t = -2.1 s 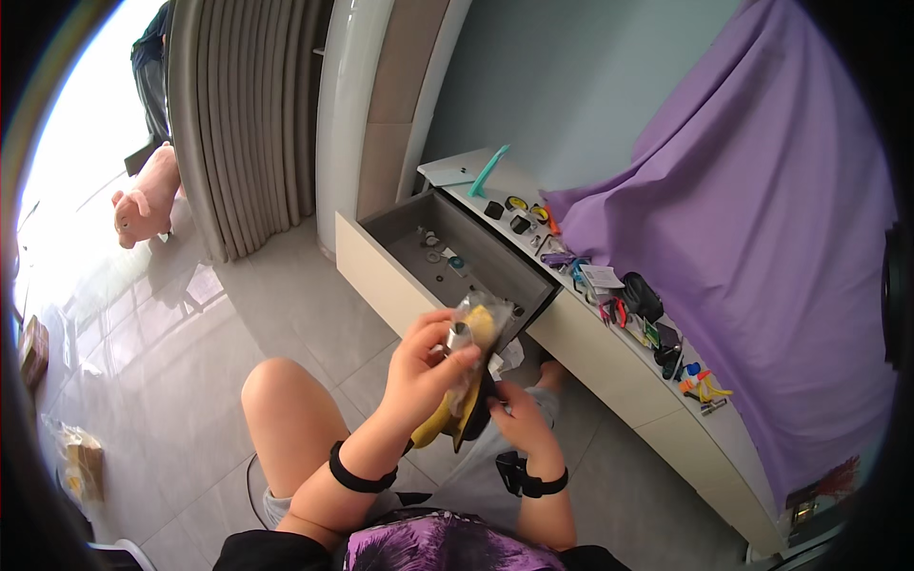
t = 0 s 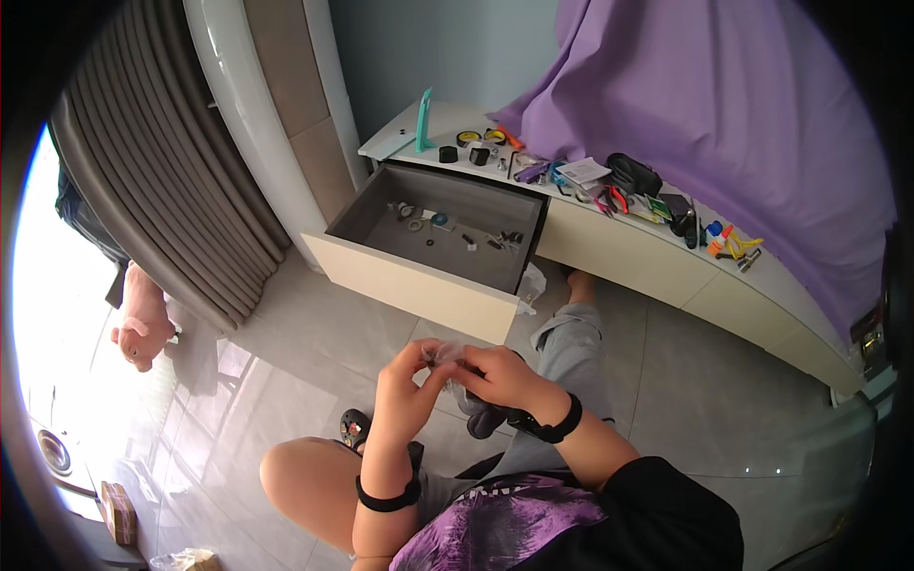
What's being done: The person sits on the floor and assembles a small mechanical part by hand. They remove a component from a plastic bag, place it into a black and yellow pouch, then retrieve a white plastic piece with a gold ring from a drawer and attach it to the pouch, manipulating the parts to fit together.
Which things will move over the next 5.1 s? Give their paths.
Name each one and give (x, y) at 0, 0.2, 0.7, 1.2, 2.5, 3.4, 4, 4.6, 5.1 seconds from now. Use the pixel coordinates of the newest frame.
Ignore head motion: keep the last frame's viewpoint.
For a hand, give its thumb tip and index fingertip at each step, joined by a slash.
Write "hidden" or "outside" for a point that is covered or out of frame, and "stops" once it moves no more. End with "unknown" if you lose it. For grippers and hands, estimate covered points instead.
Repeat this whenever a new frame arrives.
metal fitting in clear plastic bag: (447, 355) (444, 357) (447, 377) (456, 371) (471, 378) (437, 347) (434, 350) (432, 346) (421, 347)
black and yellow cloth: (483, 411) (485, 414) (487, 425) (495, 404) (501, 413) (496, 411) (488, 413) (490, 399) (492, 406)
left hand: (449, 366)/(443, 347) (450, 363)/(445, 350) (435, 359)/(447, 354) (445, 357)/(454, 345) (445, 389)/(479, 363) (448, 344)/(443, 339) (450, 343)/(439, 342) (448, 339)/(438, 339) (432, 336)/(426, 332)
right hand: (449, 375)/(458, 367) (447, 378)/(452, 366) (439, 410)/(438, 378) (448, 394)/(451, 373) (460, 396)/(474, 382) (458, 386)/(451, 344) (454, 383)/(457, 371) (468, 374)/(460, 359) (472, 384)/(451, 361)

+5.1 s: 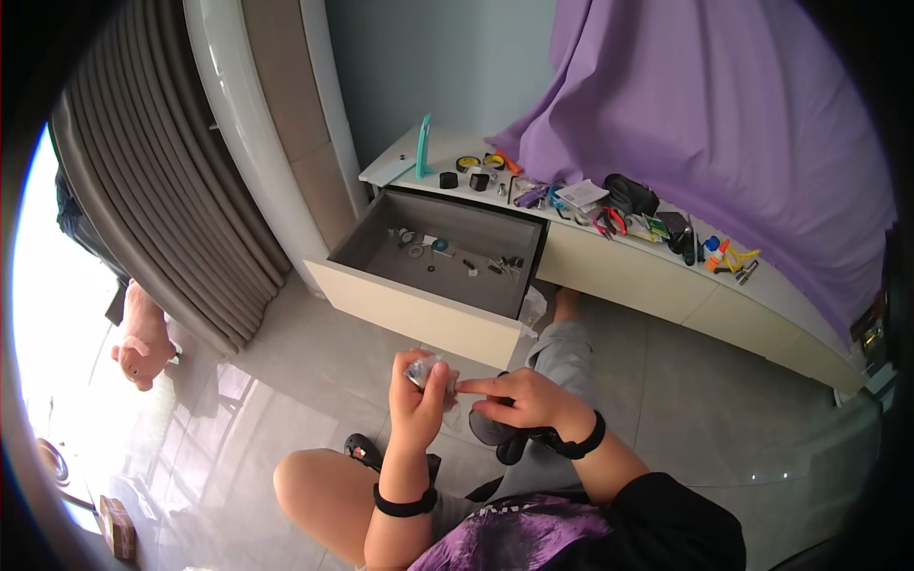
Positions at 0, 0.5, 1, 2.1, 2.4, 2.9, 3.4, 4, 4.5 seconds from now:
metal fitting in clear plastic bag: (427, 374) (421, 369) (425, 370) (419, 374) (418, 374) (411, 372) (420, 373) (392, 377) (483, 404)
black and yellow cloth: (498, 430) (500, 428) (499, 433) (501, 432) (501, 433) (501, 433) (495, 440) (491, 418) (515, 409)
left hand: (438, 363)/(432, 360) (429, 355)/(424, 356) (450, 358)/(425, 357) (442, 362)/(423, 360) (442, 362)/(423, 361) (435, 357)/(417, 358) (454, 366)/(421, 362) (409, 368)/(404, 354) (489, 413)/(499, 399)
right hand: (478, 409)/(458, 387) (478, 409)/(448, 385) (480, 407)/(445, 385) (482, 413)/(447, 392) (482, 414)/(446, 392) (481, 415)/(444, 391) (482, 419)/(448, 396) (494, 360)/(487, 329) (529, 343)/(526, 326)

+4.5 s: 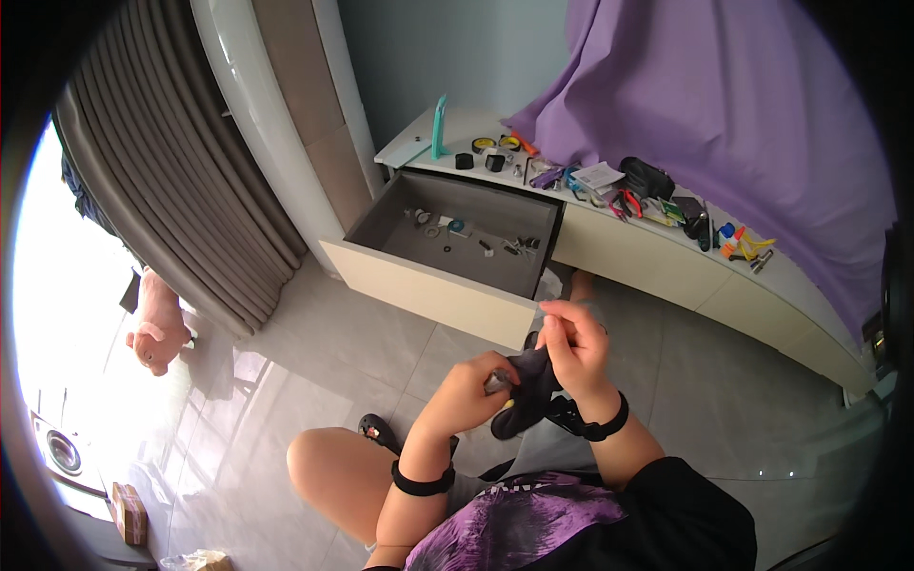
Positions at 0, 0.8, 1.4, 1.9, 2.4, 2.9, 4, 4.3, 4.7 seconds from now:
metal fitting in clear plastic bag: (497, 383) (464, 351) (476, 359) (450, 359) (450, 369) (436, 378) (415, 354) (435, 360) (473, 375)
black and yellow cloth: (528, 388) (500, 381) (508, 359) (480, 341) (478, 354) (463, 345) (482, 366) (503, 390) (495, 370)
left hand: (503, 392)/(512, 378) (476, 356)/(479, 342) (495, 365)/(494, 351) (472, 352)/(465, 342) (471, 365)/(464, 353) (462, 369)/(451, 361) (426, 337)/(416, 337) (449, 344)/(440, 343) (490, 371)/(480, 364)
right hand: (543, 321)/(541, 305) (546, 413)/(536, 388) (534, 393)/(535, 366) (507, 394)/(504, 361) (507, 398)/(507, 367) (509, 393)/(514, 364) (511, 366)/(513, 356) (506, 368)/(507, 360) (501, 371)/(498, 359)

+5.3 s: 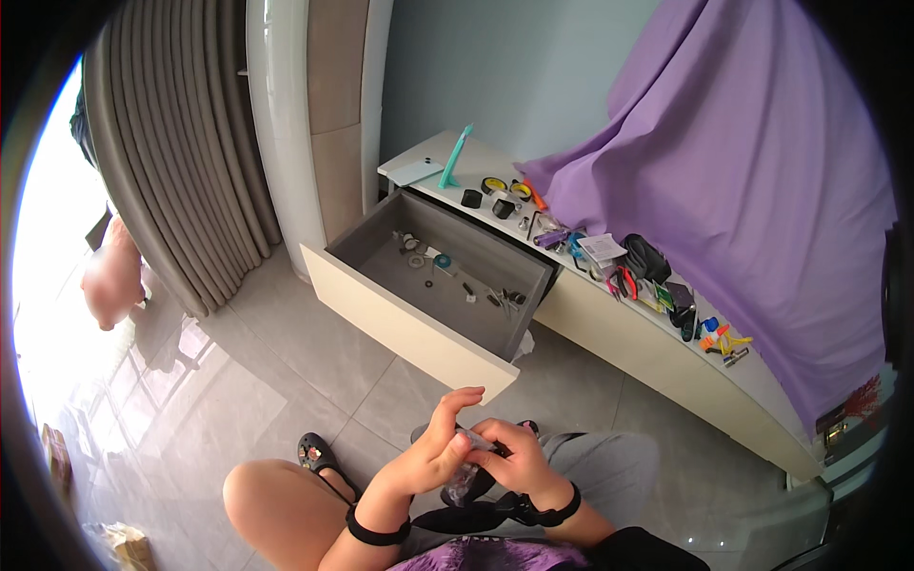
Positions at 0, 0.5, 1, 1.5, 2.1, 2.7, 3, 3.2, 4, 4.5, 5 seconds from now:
metal fitting in clear plastic bag: (466, 464) (502, 454) (514, 416) (497, 425) (448, 412) (406, 409) (419, 392) (431, 382) (409, 364) (416, 368) (476, 394)
black and yellow cloth: (464, 474) (454, 450) (457, 426) (470, 437) (457, 430) (417, 433) (434, 426) (459, 422) (481, 400) (469, 419) (446, 435)
left hand: (465, 437)/(476, 395) (454, 460)/(442, 435) (449, 438)/(440, 440) (472, 446)/(475, 403) (463, 432)/(446, 394) (358, 384)/(402, 395) (388, 386)/(422, 390) (440, 399)/(453, 390) (447, 400)/(435, 376) (449, 405)/(440, 379) (464, 428)/(449, 421)
right hand: (463, 459)/(471, 445) (512, 451)/(522, 441) (516, 408)/(526, 401) (491, 437)/(504, 425) (473, 454)/(473, 411) (464, 471)/(461, 435) (462, 459)/(470, 418) (477, 435)/(484, 409) (552, 390)/(551, 398) (527, 405)/(527, 404) (520, 427)/(531, 386)

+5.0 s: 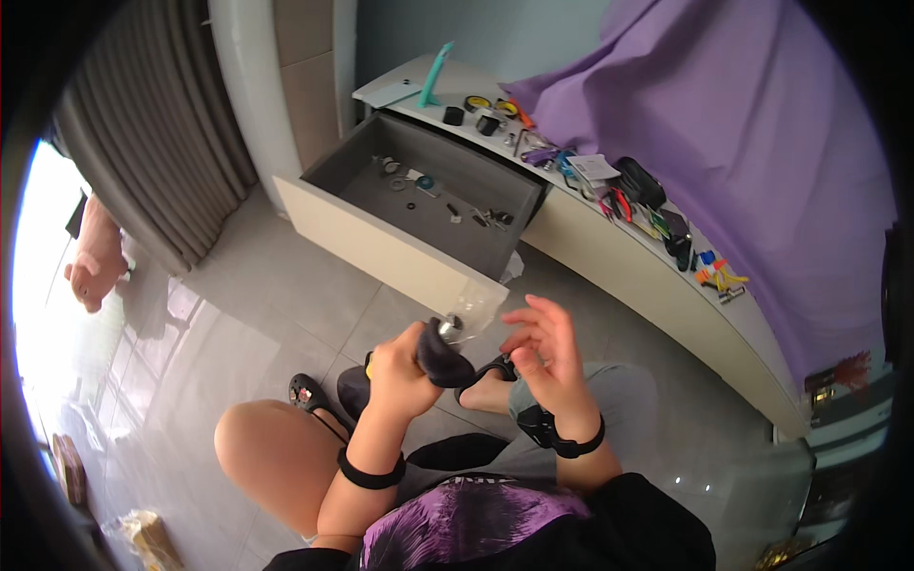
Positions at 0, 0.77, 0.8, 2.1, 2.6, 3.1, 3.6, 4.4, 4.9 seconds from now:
metal fitting in clear plastic bag: (463, 317) (511, 367) (511, 366) (518, 369) (509, 364) (589, 353) (755, 341) (726, 295) (727, 298)
black and yellow cloth: (433, 363) (463, 386) (463, 386) (456, 369) (446, 368) (452, 375) (402, 353) (414, 355) (444, 349)
left hand: (452, 355)/(434, 347) (475, 385)/(455, 372) (474, 385)/(455, 371) (477, 376)/(479, 351) (462, 344)/(454, 352) (442, 337)/(443, 337) (370, 304)/(370, 310) (368, 309)/(363, 313) (409, 307)/(400, 305)
right hand: (511, 352)/(521, 306) (467, 373)/(498, 359) (467, 370)/(499, 362) (526, 363)/(540, 371) (516, 351)/(536, 364) (566, 344)/(590, 359) (759, 317)/(762, 336) (720, 282)/(731, 282) (719, 285)/(732, 284)

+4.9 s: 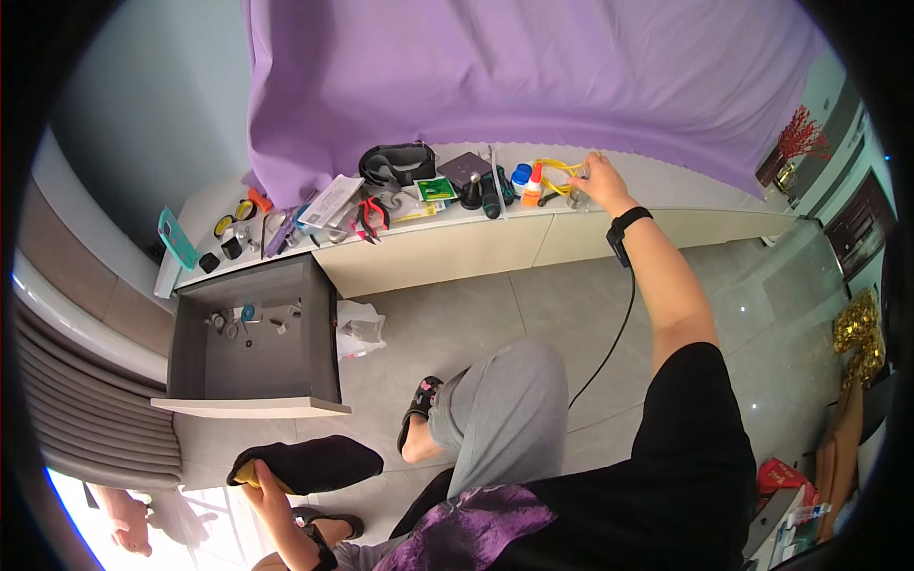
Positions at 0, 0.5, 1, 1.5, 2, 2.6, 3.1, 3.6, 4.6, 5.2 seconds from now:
metal fitting in clear plastic bag: (578, 197) (593, 203) (607, 194) (599, 190) stops
black and yellow cloth: (308, 465) (309, 465) (310, 461) (311, 459) (330, 439) (332, 455) (374, 415) (581, 231) (531, 324) (489, 343)
left hand: (255, 459)/(257, 456) (260, 458)/(259, 455) (257, 454)/(257, 452) (268, 454)/(267, 449) (313, 435)/(321, 427) (350, 483)/(371, 481) (286, 477)/(288, 460) (192, 497)/(192, 491) (193, 379)/(193, 368) (223, 348)/(227, 334)
right hand: (571, 181)/(587, 168) (600, 199)/(607, 194) (611, 203)/(615, 203) (609, 225)/(609, 210) (579, 405)/(568, 387) (368, 496)/(356, 466) (411, 321)/(394, 317) (682, 161)/(655, 149) (571, 288)/(566, 287) (530, 301)/(533, 309)

